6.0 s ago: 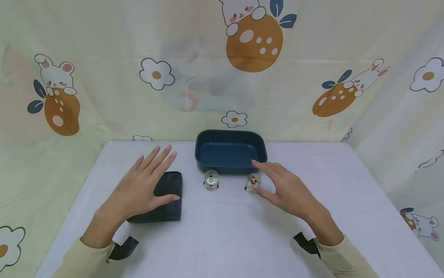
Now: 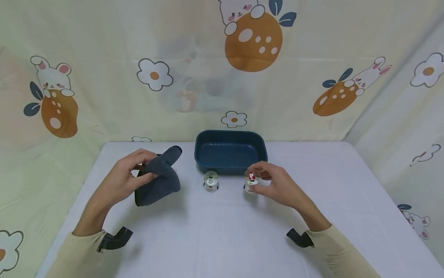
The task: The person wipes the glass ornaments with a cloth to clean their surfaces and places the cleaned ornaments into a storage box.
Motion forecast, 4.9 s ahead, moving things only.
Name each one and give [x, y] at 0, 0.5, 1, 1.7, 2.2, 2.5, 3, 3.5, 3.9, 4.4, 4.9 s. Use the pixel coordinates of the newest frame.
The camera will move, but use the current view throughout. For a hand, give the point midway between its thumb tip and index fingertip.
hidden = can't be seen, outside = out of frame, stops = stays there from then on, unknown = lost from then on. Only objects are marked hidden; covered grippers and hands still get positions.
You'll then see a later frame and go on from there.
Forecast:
dark gray cloth: [158, 178] [171, 173] [185, 173] [211, 171] [205, 168] [202, 165] [206, 167] [207, 166] [206, 166] stops
Santa snow globe: [252, 181] [246, 169] [237, 166] [227, 163] [222, 161] [217, 159] [217, 159] [218, 157] [218, 158] [216, 158] [215, 160]
left hand: [168, 169] [180, 164] [191, 164] [216, 163] [211, 162] [207, 159] stops
right hand: [255, 179] [248, 169] [240, 165] [228, 164] [230, 162] [231, 163] [230, 160] [230, 155] [230, 157] [229, 158] [227, 162]

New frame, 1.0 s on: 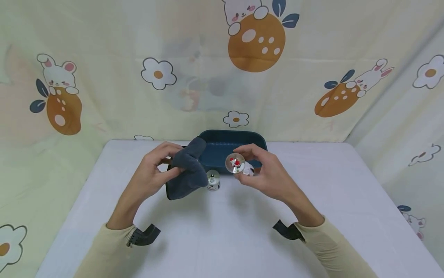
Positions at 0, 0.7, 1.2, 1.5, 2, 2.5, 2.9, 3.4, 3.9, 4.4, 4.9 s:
dark gray cloth: [187, 171] [214, 170] [207, 166] [204, 164] [208, 165] [209, 164] [209, 165] [208, 165] stops
Santa snow globe: [239, 164] [230, 161] [224, 160] [219, 158] stops
left hand: [194, 162] [218, 161] [213, 160] stops
right hand: [242, 164] [230, 162] [232, 161] [233, 161] [232, 158] [232, 154] [232, 156] [231, 157] stops

